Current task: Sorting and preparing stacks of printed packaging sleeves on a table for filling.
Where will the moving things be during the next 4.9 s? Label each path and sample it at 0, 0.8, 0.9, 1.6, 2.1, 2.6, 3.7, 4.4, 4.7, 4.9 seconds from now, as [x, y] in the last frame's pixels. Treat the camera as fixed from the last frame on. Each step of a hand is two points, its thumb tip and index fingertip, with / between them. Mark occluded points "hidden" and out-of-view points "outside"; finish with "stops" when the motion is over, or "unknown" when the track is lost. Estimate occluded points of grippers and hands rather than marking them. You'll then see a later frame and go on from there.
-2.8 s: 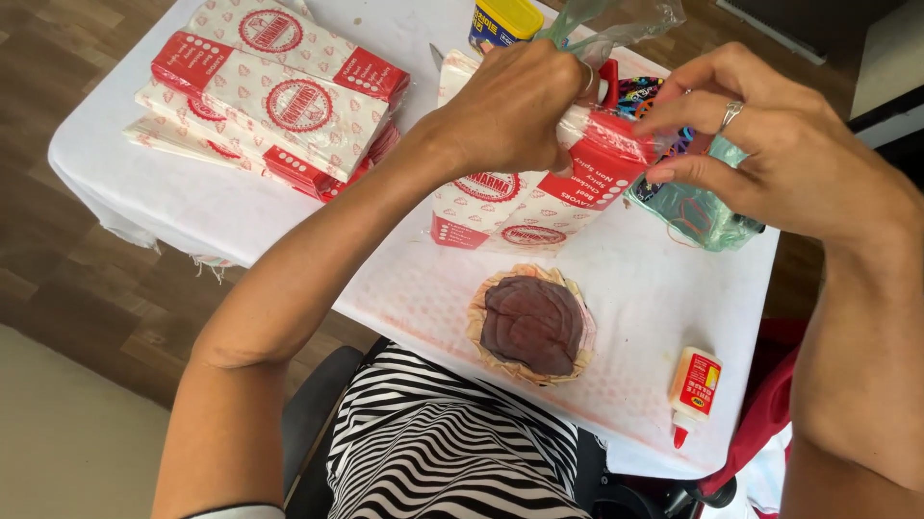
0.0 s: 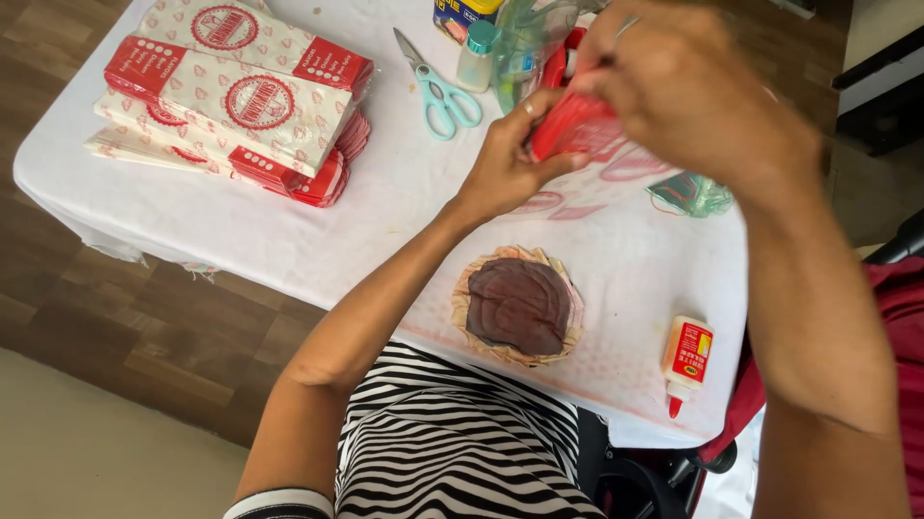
plastic-wrapped bundle of red and white paper sleeves: [599, 161] [607, 138] [617, 131] [520, 159] [512, 150] [515, 150] [404, 218] [436, 201] [452, 191] [444, 193]
left hand: [590, 157]/[582, 101] [560, 126]/[563, 97] [556, 134]/[556, 109] [432, 179]/[410, 161] [427, 172]/[406, 155] [429, 169]/[408, 152] [421, 231]/[393, 149] [424, 172]/[409, 156] [425, 199]/[421, 177] [423, 213]/[428, 186]
right hand: [574, 74]/[591, 74] [623, 39]/[658, 4] unknown

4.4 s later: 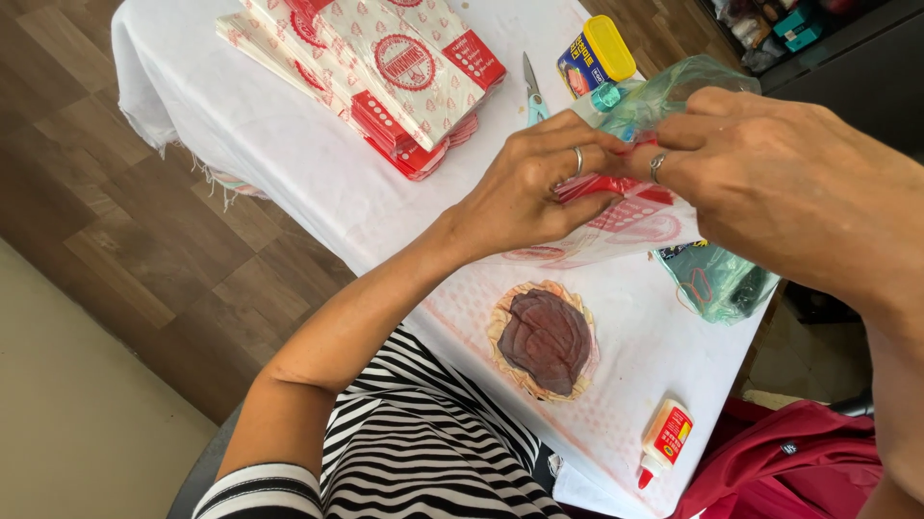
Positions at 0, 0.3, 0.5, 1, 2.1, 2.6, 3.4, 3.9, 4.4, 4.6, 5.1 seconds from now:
plastic-wrapped bundle of red and white paper sleeves: [614, 219] [647, 218] [659, 218] [672, 216] [664, 210] [668, 194] [694, 204] [686, 203] [682, 200] [680, 197] [666, 206]
left hand: [623, 191]/[625, 173] [631, 215]/[636, 195] [631, 227]/[641, 206] [620, 233]/[618, 223] [668, 222]/[664, 176] [666, 213]/[686, 139] [676, 186]/[679, 167] [658, 185]/[669, 145] [646, 173]/[661, 130] [642, 175]/[654, 128] [634, 182]/[658, 141]
right hand: [710, 166]/[682, 185] [726, 160]/[663, 163] [664, 169]/[649, 164] [618, 191]/[607, 167] [669, 234]/[679, 185] [635, 226]/[692, 153] [711, 182]/[705, 179] [659, 181]/[659, 181] [655, 224]/[654, 217] [644, 236]/[643, 223] [794, 209]/[793, 210]

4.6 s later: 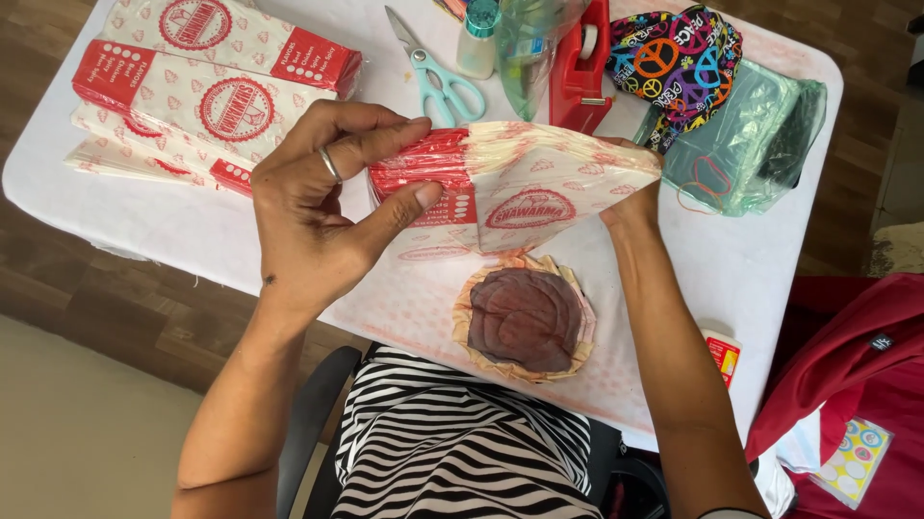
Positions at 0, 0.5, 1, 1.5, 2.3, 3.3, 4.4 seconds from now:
plastic-wrapped bundle of red and white paper sleeves: [498, 187] [473, 215] [429, 217] [439, 221] [475, 278] [504, 207] [535, 239]
left hand: [439, 181]/[415, 124] [425, 200]/[418, 145] [401, 216]/[409, 109] [470, 196]/[427, 116] [449, 289]/[442, 238] [514, 171]/[512, 142] [508, 246]/[499, 209]
right hand: [607, 158]/[599, 145] [742, 78]/[738, 82] [510, 128]/[533, 164] [459, 119]/[504, 151] [497, 183]/[468, 155] [593, 220]/[576, 140] [590, 76]/[591, 86]

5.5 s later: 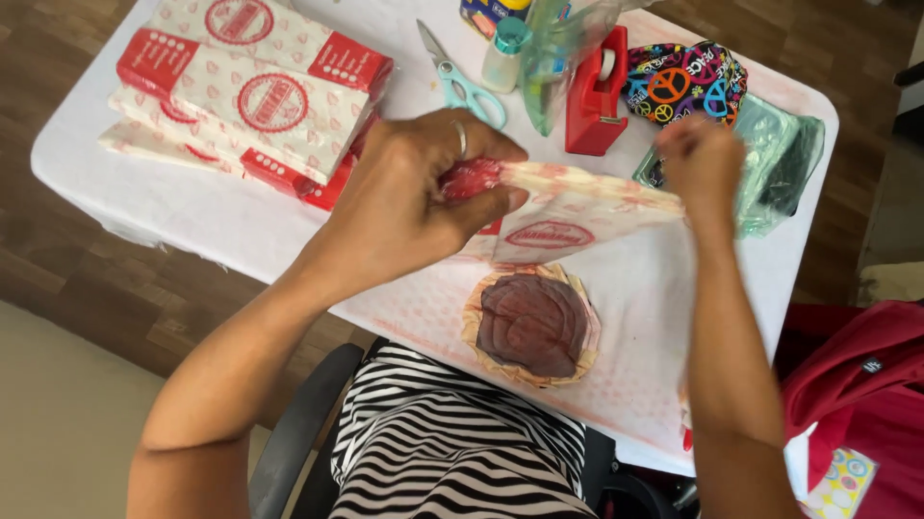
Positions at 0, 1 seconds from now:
plastic-wrapped bundle of red and white paper sleeves: [537, 209] [498, 214]
left hand: [520, 191]/[520, 164] [512, 163]/[492, 157]
right hand: [672, 143]/[660, 141] [586, 128]/[586, 137]

